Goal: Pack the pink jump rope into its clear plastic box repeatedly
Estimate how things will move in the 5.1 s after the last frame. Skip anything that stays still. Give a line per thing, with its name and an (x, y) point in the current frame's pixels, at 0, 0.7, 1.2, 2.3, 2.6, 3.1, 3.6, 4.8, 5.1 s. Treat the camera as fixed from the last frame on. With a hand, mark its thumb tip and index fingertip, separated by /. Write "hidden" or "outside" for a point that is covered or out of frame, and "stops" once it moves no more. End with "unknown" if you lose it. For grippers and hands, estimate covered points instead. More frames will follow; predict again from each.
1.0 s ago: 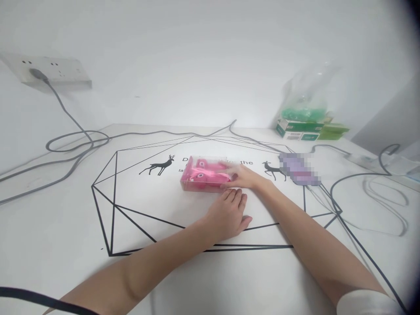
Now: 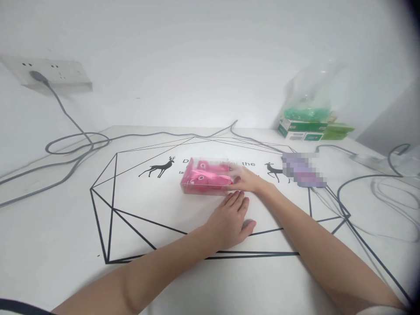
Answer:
pink jump rope: (208, 177) (209, 177) (208, 176) (211, 178) (215, 178) (215, 177) (217, 177) stops
right hand: (224, 189)/(218, 179) (226, 186)/(221, 182) (224, 190)/(215, 174) (226, 186)/(222, 181) (230, 185)/(222, 180) (227, 189)/(218, 180) (230, 184)/(223, 180) (229, 187)/(223, 183) (231, 185)/(230, 185)

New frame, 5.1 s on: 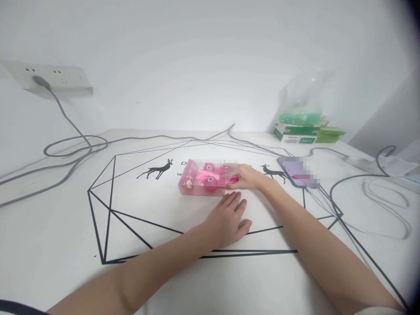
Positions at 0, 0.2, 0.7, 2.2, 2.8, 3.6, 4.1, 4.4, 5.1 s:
pink jump rope: (216, 179) (217, 178) (216, 178) (228, 178) (229, 179) (233, 179) (242, 174) (249, 162) (246, 154)
left hand: (249, 223)/(246, 203) (250, 223)/(246, 203) (250, 223)/(247, 203) (250, 223)/(247, 203) (250, 223)/(247, 203) (250, 223)/(246, 203) (250, 224)/(247, 202) (251, 224)/(250, 205) (233, 173)/(233, 155)
right hand: (228, 186)/(227, 186) (228, 187)/(222, 183) (225, 188)/(224, 184) (241, 186)/(239, 178) (241, 186)/(239, 178) (245, 185)/(243, 178) (254, 181)/(253, 174) (263, 172)/(259, 165) (256, 168)/(256, 159)

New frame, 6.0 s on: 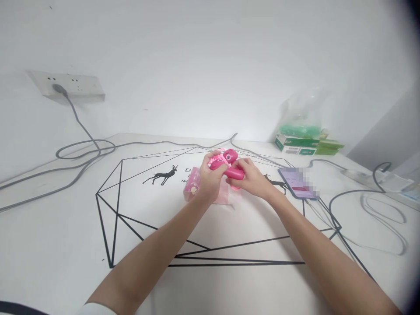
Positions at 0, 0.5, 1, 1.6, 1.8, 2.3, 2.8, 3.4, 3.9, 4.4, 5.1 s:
left hand: (226, 166)/(219, 153) (219, 162)/(212, 147) (219, 168)/(216, 152) (221, 167)/(214, 151) (221, 165)/(213, 150) (225, 155)/(211, 146) (224, 162)/(213, 147) (224, 164)/(217, 143) (227, 166)/(219, 144) (223, 162)/(218, 144) (195, 142)/(210, 141)
right hand: (230, 181)/(233, 171) (234, 163)/(235, 155) (230, 173)/(225, 175) (229, 180)/(224, 179) (227, 180)/(222, 178) (222, 181)/(221, 171) (225, 183)/(219, 177) (231, 189)/(224, 184) (225, 190)/(219, 181) (221, 188)/(218, 184) (225, 189)/(220, 184)

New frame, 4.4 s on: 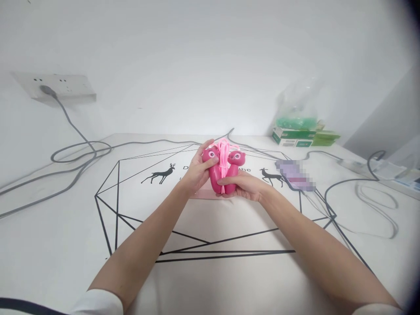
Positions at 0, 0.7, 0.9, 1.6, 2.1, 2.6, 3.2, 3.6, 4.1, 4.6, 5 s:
left hand: (218, 158)/(213, 140) (190, 139)/(205, 138) (200, 142)/(209, 141) (216, 159)/(209, 144) (216, 162)/(211, 145) (216, 166)/(213, 147) (216, 165)/(212, 147) (217, 164)/(212, 147) (220, 162)/(212, 146) (196, 142)/(209, 140) (210, 150)/(212, 142)
right hand: (217, 184)/(215, 180) (221, 184)/(217, 180) (221, 184)/(217, 180) (222, 172)/(224, 176) (227, 186)/(221, 186) (228, 191)/(217, 187) (230, 190)/(217, 187) (228, 189)/(218, 184) (221, 180)/(215, 174) stops

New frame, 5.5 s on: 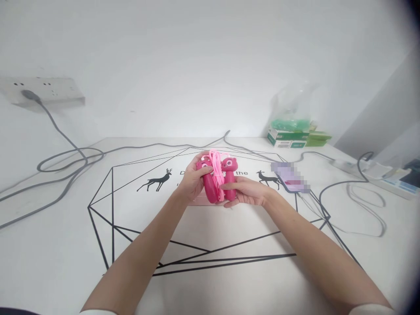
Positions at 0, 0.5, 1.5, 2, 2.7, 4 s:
left hand: (213, 167)/(210, 154) (212, 167)/(208, 153) (217, 166)/(210, 153) (214, 163)/(212, 147) (222, 171)/(214, 165) (216, 170)/(212, 165)
right hand: (220, 189)/(214, 188) (230, 197)/(220, 189) (219, 193)/(213, 182) (226, 194)/(222, 186) (226, 197)/(219, 183) (226, 183)/(222, 175)

